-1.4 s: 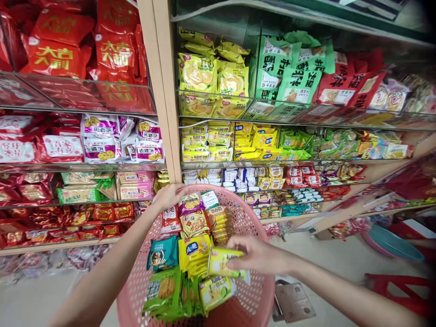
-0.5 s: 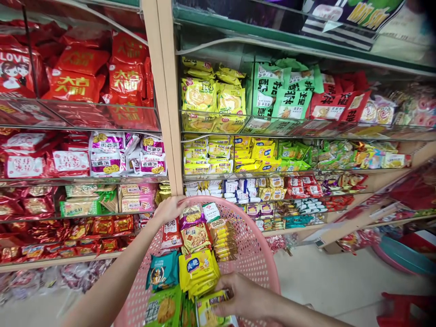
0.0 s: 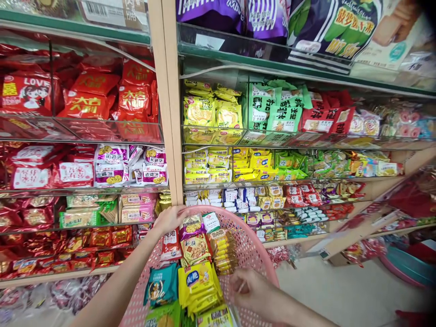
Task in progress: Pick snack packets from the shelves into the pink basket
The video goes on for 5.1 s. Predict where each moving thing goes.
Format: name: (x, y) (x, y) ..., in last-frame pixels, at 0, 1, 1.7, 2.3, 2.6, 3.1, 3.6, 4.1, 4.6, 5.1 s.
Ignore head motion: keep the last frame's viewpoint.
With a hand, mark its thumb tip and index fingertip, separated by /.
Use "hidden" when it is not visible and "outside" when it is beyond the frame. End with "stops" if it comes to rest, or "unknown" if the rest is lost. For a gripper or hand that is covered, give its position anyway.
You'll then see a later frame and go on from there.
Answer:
pink plastic basket: (199, 286) (205, 275) (206, 276) (204, 281) (198, 293) (197, 297) (198, 297) (198, 297) (200, 289) (204, 278)
yellow and white cracker packet: hidden (216, 156) (214, 155) (219, 158) (225, 178) (225, 306) (213, 326) (211, 321) (210, 316) (210, 305)
right hand: (234, 298)/(232, 292) (217, 160)/(216, 155) (218, 161)/(220, 156) (222, 162)/(224, 159) (226, 182)/(230, 178) (228, 323)/(235, 304) outside/(218, 321) (224, 323)/(221, 300) outside/(216, 297) (218, 192)/(217, 189)

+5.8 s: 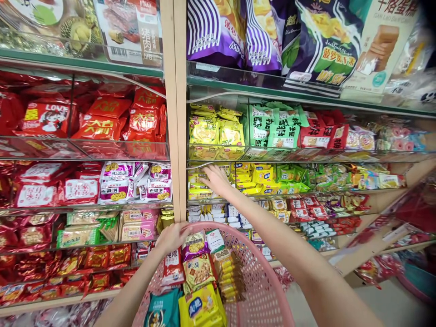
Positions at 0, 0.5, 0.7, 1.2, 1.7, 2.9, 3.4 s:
pink plastic basket: (211, 302) (212, 303) (212, 303) (213, 304) outside (206, 319) (204, 324)
yellow and white cracker packet: hidden (198, 177) (198, 177) (200, 174) (222, 189) outside outside
right hand: (201, 178)/(202, 172) (198, 178)/(202, 173) (197, 179)/(201, 175) (201, 176)/(202, 174) (223, 197)/(222, 190) outside outside/(231, 323)

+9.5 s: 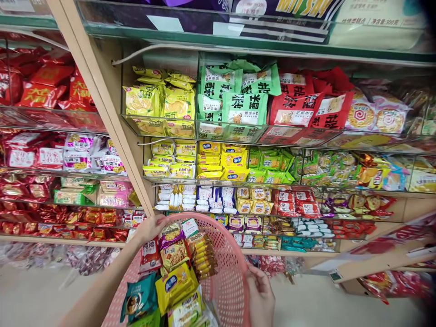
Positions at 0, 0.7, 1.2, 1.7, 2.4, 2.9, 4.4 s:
small white and blue snack packet: hidden hidden hidden (227, 193) (224, 192) (221, 194) (220, 275)
right hand: (249, 271)/(250, 269) (248, 267)/(249, 263) (248, 265)/(250, 261) (224, 203)/(224, 203) (219, 194)/(219, 198) (225, 196)/(225, 198) (215, 268)/(215, 268)

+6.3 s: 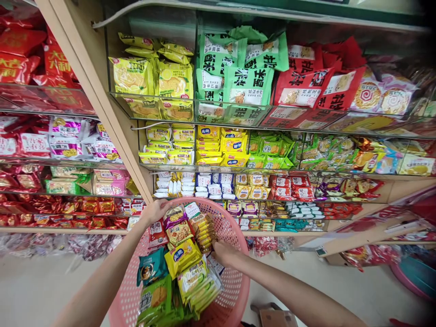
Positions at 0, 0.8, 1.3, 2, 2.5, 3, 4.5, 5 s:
small white and blue snack packet: hidden (214, 189) (214, 189) (214, 189) (210, 188) (211, 211) (215, 254) (213, 258)

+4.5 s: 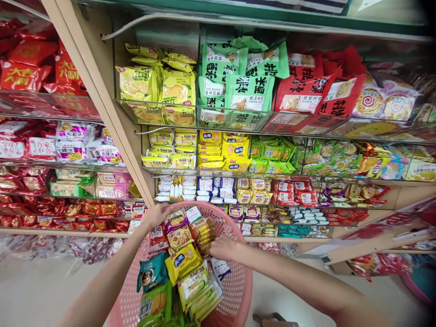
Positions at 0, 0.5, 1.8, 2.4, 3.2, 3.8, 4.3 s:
pink plastic basket: (181, 272) (180, 272) (182, 269) (185, 266) stops
small white and blue snack packet: (217, 260) (215, 264) (219, 269) stops
small white and blue snack packet: hidden hidden (227, 193) (227, 193) (223, 190) (223, 193) (216, 197)
right hand: (213, 251)/(211, 256) (212, 259)/(211, 256) (234, 192)/(232, 186) (225, 182)/(232, 188) (218, 182)/(228, 187) (221, 184)/(221, 188) (217, 188)/(219, 188)

